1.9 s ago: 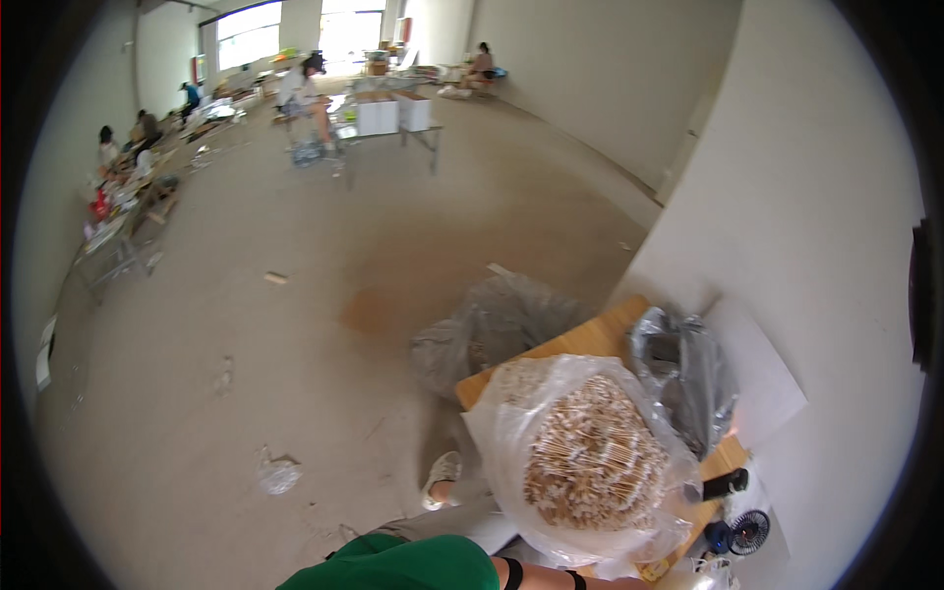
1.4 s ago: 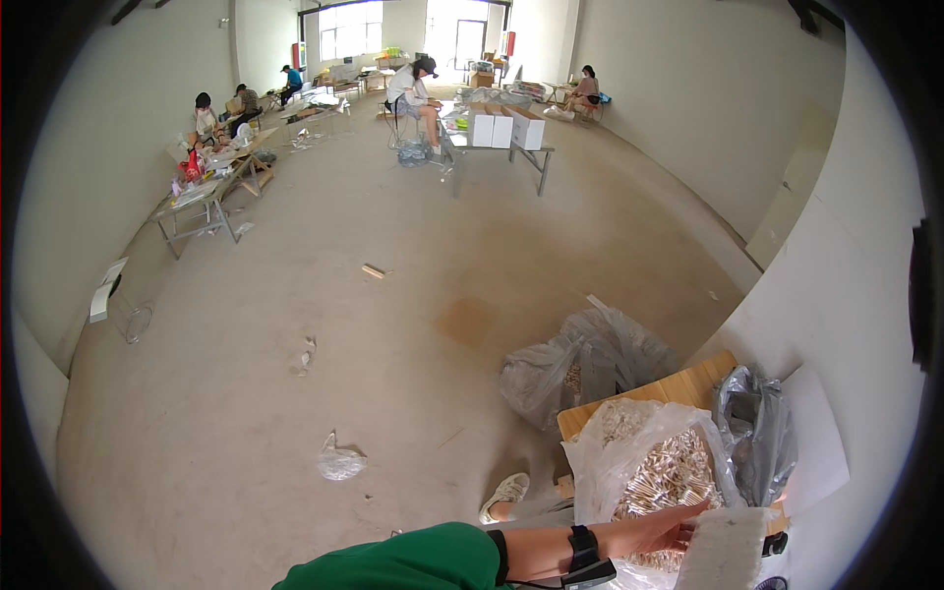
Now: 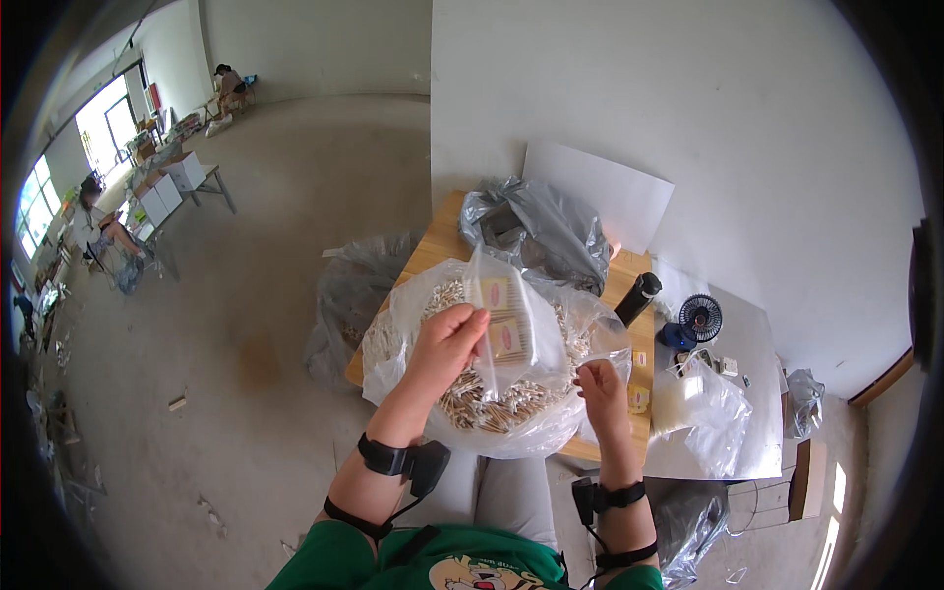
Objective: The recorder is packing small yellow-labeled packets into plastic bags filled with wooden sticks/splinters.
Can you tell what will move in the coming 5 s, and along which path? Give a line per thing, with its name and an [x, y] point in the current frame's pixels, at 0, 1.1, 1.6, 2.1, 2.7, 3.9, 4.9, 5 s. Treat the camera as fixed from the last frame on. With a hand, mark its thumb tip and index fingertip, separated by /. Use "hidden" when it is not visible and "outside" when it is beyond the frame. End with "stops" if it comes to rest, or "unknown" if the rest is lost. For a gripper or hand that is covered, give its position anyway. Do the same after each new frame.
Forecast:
large clear zip bag: [513, 322] [535, 317] [531, 308] [540, 316] [561, 318] [506, 329] [566, 351] [593, 360]
left hand: [487, 312]/[480, 341] [540, 342]/[530, 349] [531, 348]/[524, 351] [549, 346]/[539, 352] [559, 337]/[552, 345] [462, 307]/[468, 309] [474, 318]/[516, 320] [501, 343]/[518, 334]
right hand: [583, 368]/[581, 371] [542, 349]/[552, 323] [548, 343]/[560, 327] [558, 334]/[560, 342] [567, 336]/[572, 343] [565, 319]/[567, 317] [621, 390]/[600, 374] [633, 402]/[610, 385]

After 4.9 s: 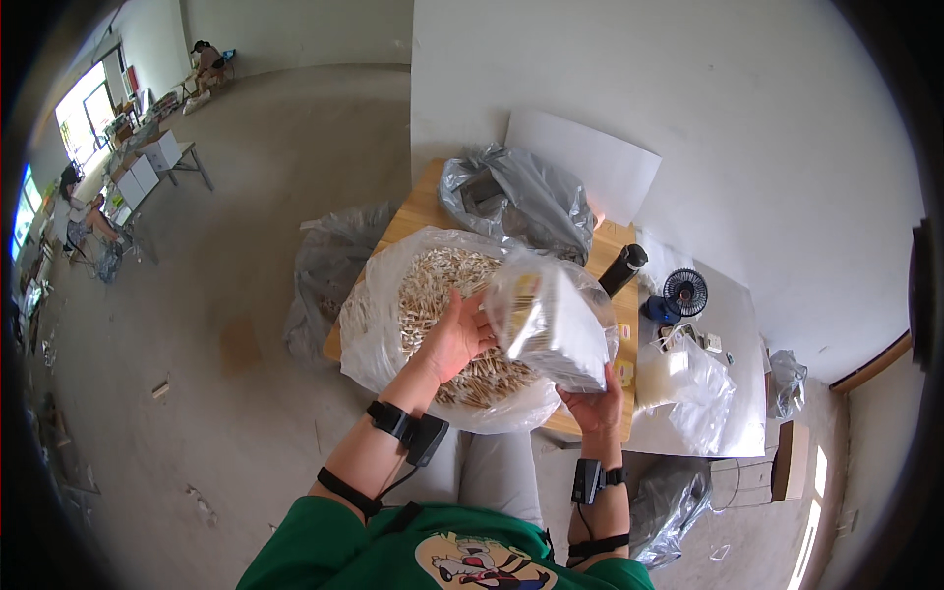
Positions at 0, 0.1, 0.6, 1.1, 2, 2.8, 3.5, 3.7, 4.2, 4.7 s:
large clear zip bag: [552, 324] [580, 334] [626, 379] [625, 390] [625, 400] [628, 397] [631, 401] [638, 398] [630, 396] [625, 388]
left hand: [456, 290]/[501, 292] [485, 316]/[503, 306] [490, 374]/[513, 330] [499, 322]/[509, 280] [465, 255]/[465, 250] [500, 335]/[510, 304] [478, 287]/[467, 250] [516, 329]/[506, 282] [558, 328]/[550, 293] [498, 328]/[497, 291]
right hand: [609, 366]/[587, 349] [621, 379]/[597, 361] [645, 419]/[628, 394] [645, 427]/[628, 404] [648, 438]/[631, 415] [650, 441]/[634, 416] [657, 444]/[642, 423] [656, 444]/[639, 421] [652, 441]/[634, 420] [651, 435]/[634, 414]

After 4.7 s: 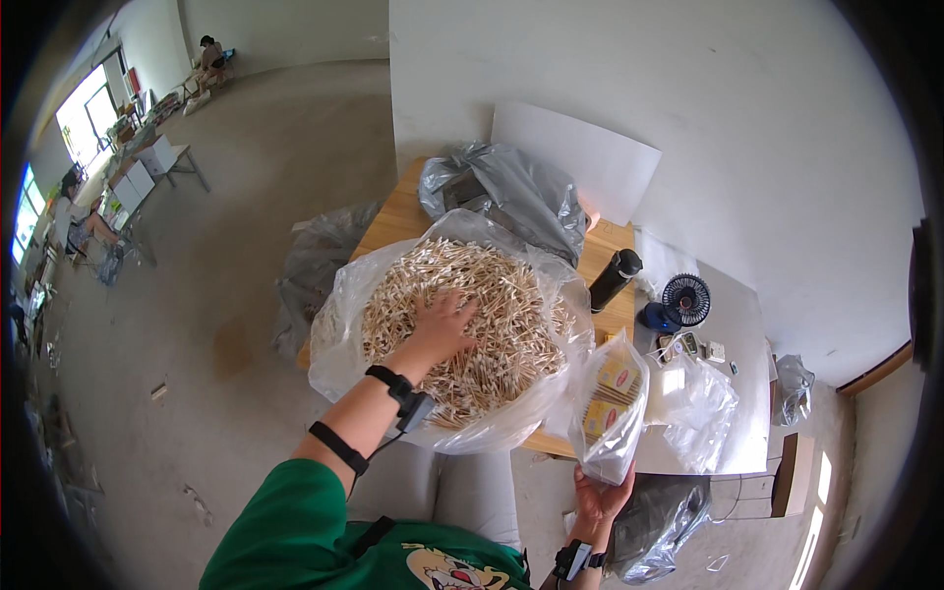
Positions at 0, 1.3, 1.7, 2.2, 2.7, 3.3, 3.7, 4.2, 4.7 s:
large clear zip bag: [611, 409] [463, 292] [472, 297] [467, 296] [474, 255] [487, 205] [481, 245] [478, 257] [476, 260]
bunch of cotton swab packets: hidden hidden hidden hidden hidden [466, 290] [454, 322] stops
left hand: [475, 340]/[474, 300] [438, 233]/[441, 206] [444, 226]/[457, 225] [432, 217]/[433, 216] [418, 171]/[417, 172] [420, 125]/[413, 127] [410, 199]/[410, 200] [421, 202]/[421, 205] [440, 281]/[435, 229]
right hand: [636, 461]/[619, 437] [507, 289]/[516, 247] [536, 288]/[544, 271] [537, 272]/[541, 271] [567, 209]/[573, 212] [581, 155]/[588, 161] [590, 214]/[591, 220] [562, 225]/[580, 208] [517, 209]/[529, 198]

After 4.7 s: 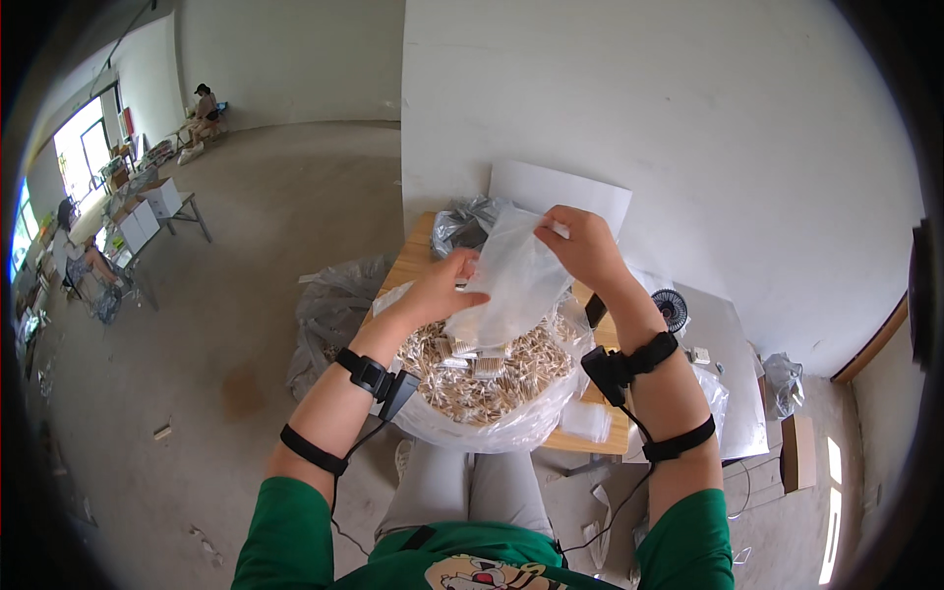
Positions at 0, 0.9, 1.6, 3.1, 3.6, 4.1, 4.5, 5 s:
large clear zip bag: [512, 277] [525, 336] [539, 324] [715, 410] [697, 407] stops
left hand: [486, 294]/[477, 257] [450, 289]/[458, 297] [468, 323]/[470, 325] [498, 393]/[500, 389] [502, 397]/[503, 388] [513, 448]/[516, 438] [482, 440]/[483, 428] [483, 389]/[484, 399]
right hand: [544, 235]/[550, 228] [609, 276]/[603, 281] [620, 291]/[613, 298] [700, 450]/[697, 451] [694, 461]/[687, 466] [597, 426]/[598, 422] [501, 381]/[510, 356] [517, 382]/[521, 372]

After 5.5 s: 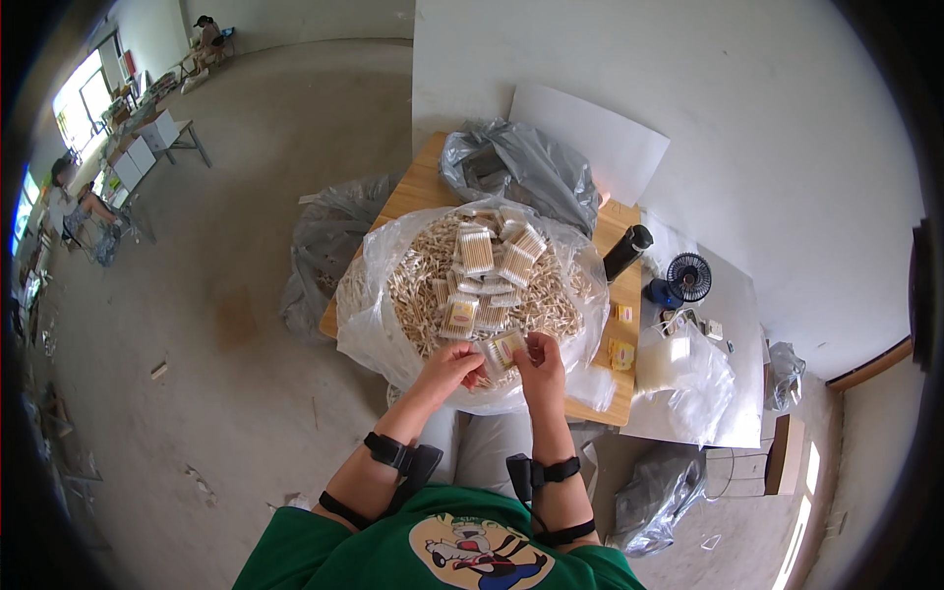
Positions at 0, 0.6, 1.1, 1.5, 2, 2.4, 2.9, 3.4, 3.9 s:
small clear cotton swab packet: [501, 353] [486, 359] [490, 355] [493, 331] [487, 344] [488, 346] [496, 349] [493, 355] [492, 347]
left hand: [481, 354]/[483, 363] [487, 356]/[481, 360] [480, 358]/[472, 357] [472, 324]/[467, 318] [487, 332]/[484, 326] [484, 325]/[484, 329] [490, 322]/[489, 330] [481, 320]/[481, 321] [490, 328]/[492, 329]
right hand: [519, 349]/[530, 334] [495, 360]/[495, 346] [503, 351]/[499, 339] [507, 343]/[505, 332] [500, 333]/[499, 329] [499, 331]/[500, 328] [515, 332]/[518, 330] [512, 340]/[516, 338] [511, 331]/[512, 328]

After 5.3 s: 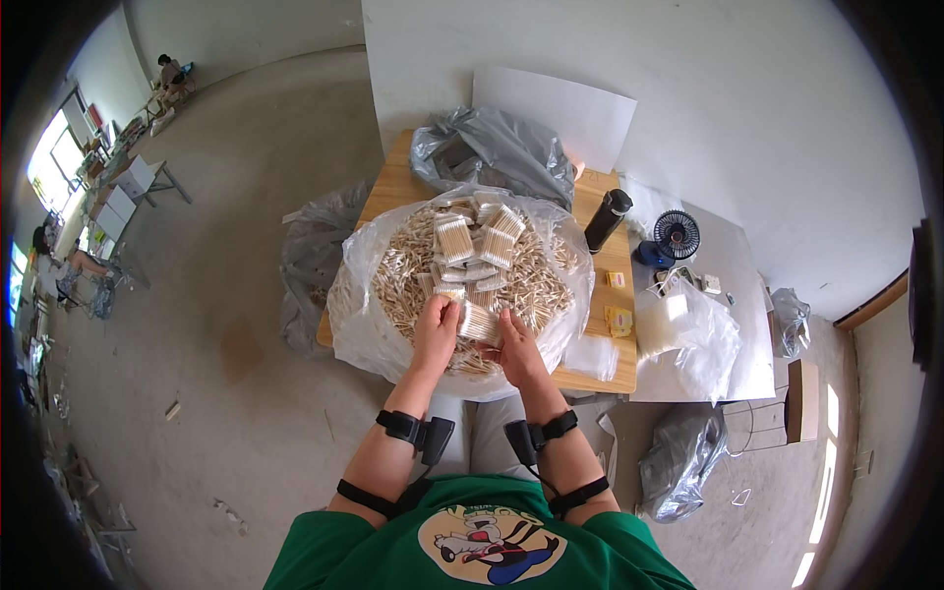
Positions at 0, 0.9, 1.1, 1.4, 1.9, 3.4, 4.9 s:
small clear cotton swab packet: [481, 323] [483, 334] [483, 336] [477, 333] [448, 319] [469, 324] hidden
left hand: [459, 304]/[456, 309] [464, 308]/[460, 319] [468, 311]/[463, 320] [459, 308]/[452, 318] [420, 298]/[412, 315] [440, 302]/[442, 317] [443, 309]/[432, 304]
right hand: [505, 312]/[493, 314] [503, 312]/[497, 319] [506, 314]/[494, 322] [509, 311]/[502, 323] [522, 312]/[517, 314] [626, 326]/[627, 323] [565, 360]/[577, 336]

